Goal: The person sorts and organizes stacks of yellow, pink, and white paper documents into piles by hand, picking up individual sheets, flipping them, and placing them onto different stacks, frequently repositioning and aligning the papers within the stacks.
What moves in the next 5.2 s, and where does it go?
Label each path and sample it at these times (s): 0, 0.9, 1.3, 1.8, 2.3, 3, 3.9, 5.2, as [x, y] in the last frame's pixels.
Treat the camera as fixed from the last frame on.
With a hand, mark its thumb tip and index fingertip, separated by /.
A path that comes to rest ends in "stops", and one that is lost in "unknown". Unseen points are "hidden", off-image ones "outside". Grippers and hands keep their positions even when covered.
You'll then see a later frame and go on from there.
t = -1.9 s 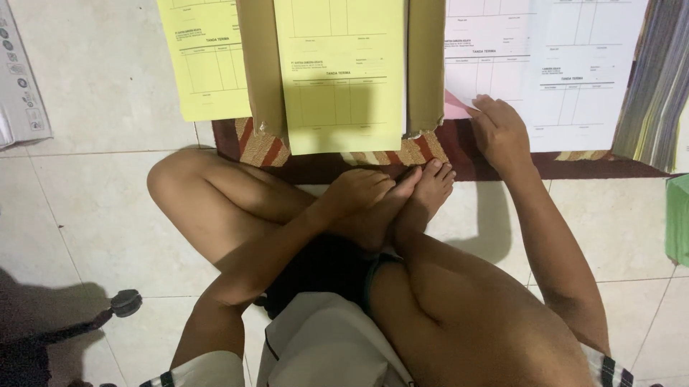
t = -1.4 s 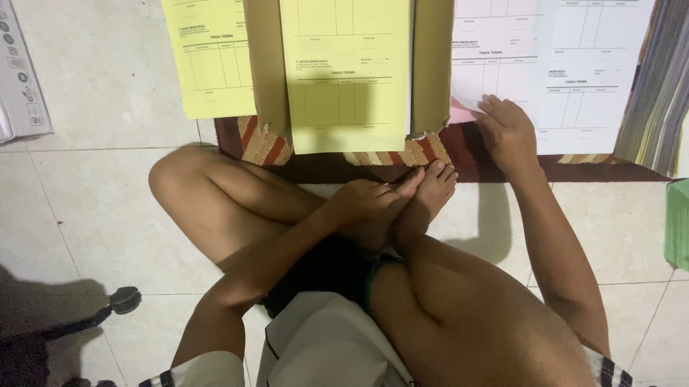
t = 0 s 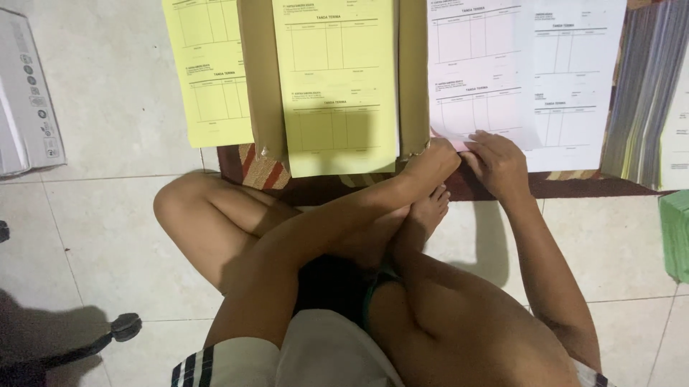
white and pink form pair: [476, 59] [480, 56] [349, 86] [319, 123] [329, 73] [332, 60] [332, 60] hidden
yellow paper form: [211, 59] [211, 59] [211, 59] [211, 59] [209, 64] [207, 58] [337, 113] [336, 100]
white paper form: [571, 77] [571, 77] [571, 77] [571, 77] [571, 77] [571, 77] [555, 92] [519, 83]
left hand: [442, 158]/[441, 160] [385, 207]/[391, 204] [254, 141]/[247, 125] [255, 145]/[250, 125] [245, 137]/[246, 132] [207, 116]/[206, 124] [354, 171]/[362, 158] [430, 169]/[425, 172]
right hand: [464, 151]/[469, 147] [520, 118]/[515, 112] [351, 165]/[352, 163] [344, 202]/[325, 191] [337, 168]/[331, 135] [504, 159]/[525, 139] [531, 168]/[532, 162] [515, 145]/[508, 140]

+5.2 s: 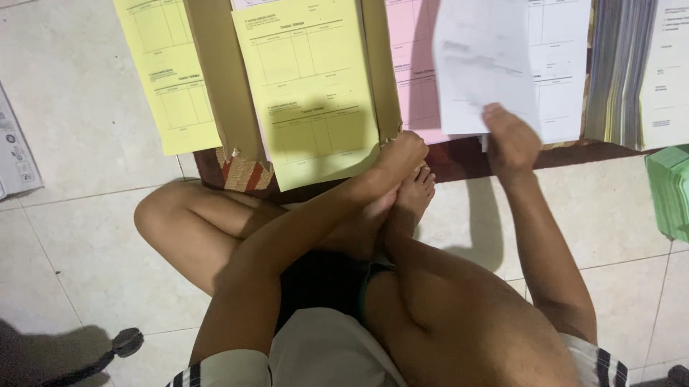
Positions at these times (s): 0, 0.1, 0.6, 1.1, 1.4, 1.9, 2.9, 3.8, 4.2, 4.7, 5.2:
white paper form: [484, 54] [460, 55] [448, 59] [441, 51] [394, 52] [291, 105] [295, 60] [295, 60] hidden hidden hidden
pink paper form: [415, 59] [415, 59] [412, 113] [435, 75] [346, 88] hidden hidden hidden hidden hidden hidden
yellow paper form: [167, 67] [167, 67] [167, 67] [167, 67] [167, 67] [167, 67] [169, 64] [204, 63] [298, 72] stops
left hand: [411, 152]/[407, 155] [410, 152]/[407, 156] [416, 156]/[412, 159] [411, 178]/[426, 162] [268, 183]/[261, 179] [235, 151]/[221, 112] [212, 138]/[213, 130] [243, 131]/[245, 125] [340, 147]/[336, 139] [368, 179]/[366, 169] [372, 182]/[372, 176]
right hand: [490, 118]/[483, 114] [465, 123]/[461, 119] [454, 131]/[454, 137] [464, 109]/[463, 115] [410, 136]/[410, 137] [311, 192]/[306, 185] [307, 190]/[303, 180] [315, 196]/[322, 192] [389, 167]/[398, 171] [479, 130]/[494, 127] [500, 136]/[497, 126]

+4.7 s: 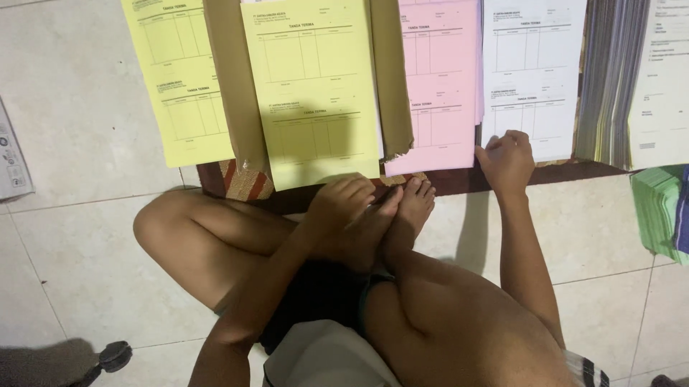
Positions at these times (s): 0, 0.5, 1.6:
left hand: [375, 197]/[374, 187] [378, 200]/[378, 194] [397, 207]/[407, 188]
right hand: [479, 150]/[494, 148] [499, 156]/[496, 146] [479, 162]/[490, 157]

